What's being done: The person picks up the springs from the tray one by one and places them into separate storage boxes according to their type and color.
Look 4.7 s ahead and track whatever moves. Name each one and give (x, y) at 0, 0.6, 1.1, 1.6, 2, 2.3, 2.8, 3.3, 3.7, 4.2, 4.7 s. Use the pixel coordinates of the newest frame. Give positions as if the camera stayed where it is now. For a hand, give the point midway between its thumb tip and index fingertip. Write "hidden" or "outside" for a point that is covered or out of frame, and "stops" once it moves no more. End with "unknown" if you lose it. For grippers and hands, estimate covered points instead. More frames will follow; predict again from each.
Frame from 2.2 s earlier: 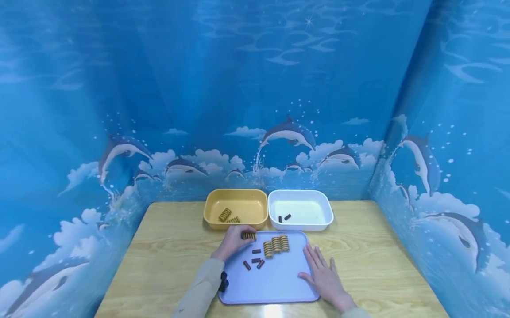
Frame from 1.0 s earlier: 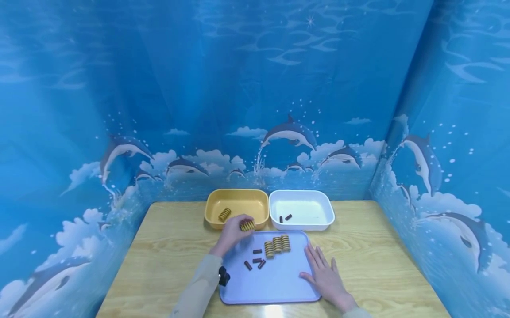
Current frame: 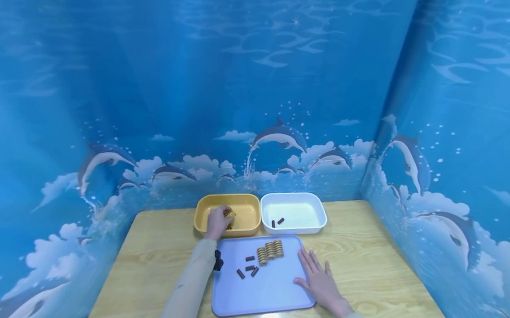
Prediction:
small brown spring: (241, 274) (241, 274) (241, 274) (241, 274) (241, 274) (241, 276) (241, 267) (239, 260) (244, 249) (263, 227) (274, 213)
left hand: (231, 215) (232, 216) (234, 217) (237, 248) (241, 272) (244, 279) (242, 270) (240, 263) (246, 249) (265, 229) (275, 213)

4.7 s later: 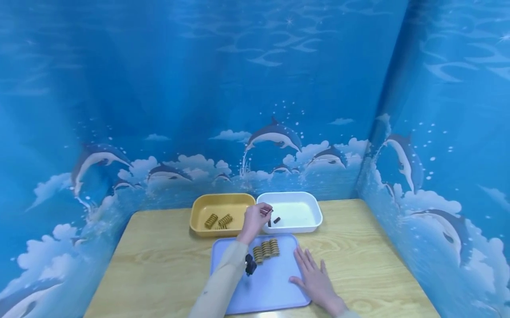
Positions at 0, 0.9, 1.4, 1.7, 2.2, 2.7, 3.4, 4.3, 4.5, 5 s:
small brown spring: (269, 212) (278, 221) (283, 226) (283, 226) (283, 226) (283, 226) (283, 226) (283, 226) hidden hidden
small brown spring: (245, 258) (245, 258) (245, 258) (245, 258) (245, 258) (246, 257) (247, 250) (268, 213) (273, 208) hidden
left hand: (271, 212) (276, 217) (272, 207) (261, 211) (250, 235) (249, 257) (248, 253) (270, 214) (274, 209) (276, 215)

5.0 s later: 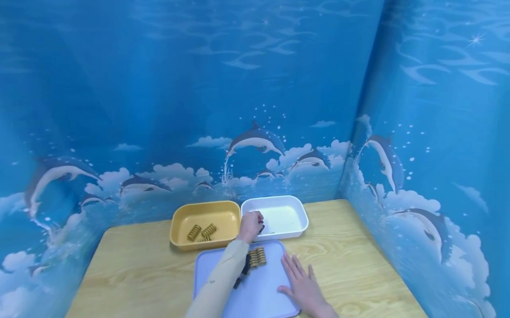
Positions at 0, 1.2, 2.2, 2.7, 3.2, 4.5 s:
small brown spring: (232, 279) (232, 279) (233, 278) (232, 266) (236, 248) hidden
left hand: (261, 221) (238, 233) (233, 281) (233, 268) (237, 250) (262, 227)

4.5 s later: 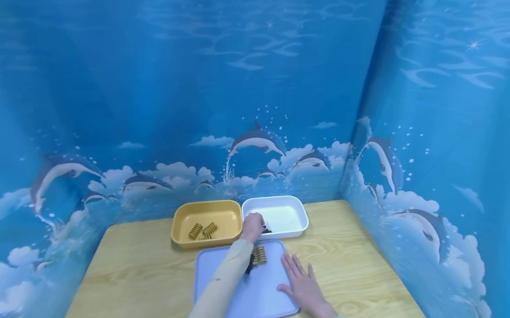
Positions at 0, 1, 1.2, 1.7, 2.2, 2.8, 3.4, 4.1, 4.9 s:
small brown spring: (221, 302) (221, 302) (221, 302) (210, 295) (214, 288) (222, 271) (251, 229) hidden hidden
left hand: (262, 226) (237, 231) (231, 242) (226, 265) (227, 268) (235, 252) (254, 222) (262, 223) (250, 217)

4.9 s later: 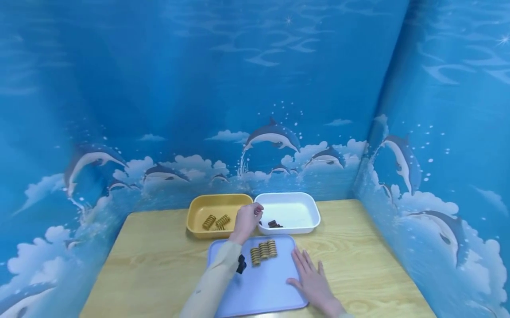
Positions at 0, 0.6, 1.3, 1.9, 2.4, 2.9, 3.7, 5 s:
large yellow spring: (255, 256) (255, 256) (251, 252) (247, 244) (243, 234) (240, 216) (245, 223) (245, 223)
left hand: (262, 212) (255, 237) (252, 252) (251, 245) (246, 233) (242, 217) (243, 215) (269, 247)

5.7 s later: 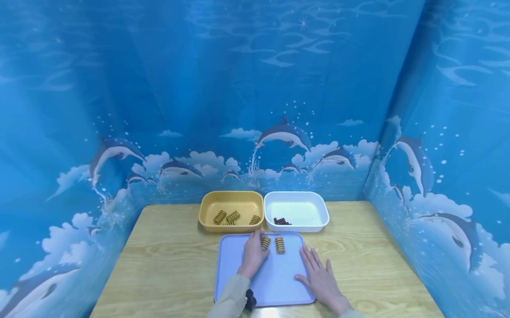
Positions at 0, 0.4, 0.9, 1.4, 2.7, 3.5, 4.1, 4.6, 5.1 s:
large yellow spring: (265, 243) (263, 240) (258, 236) (247, 218) hidden (247, 219) stops
left hand: (265, 244) (264, 242) (259, 238) (248, 220) (247, 211) (263, 231) (277, 241) (274, 244) (277, 248)

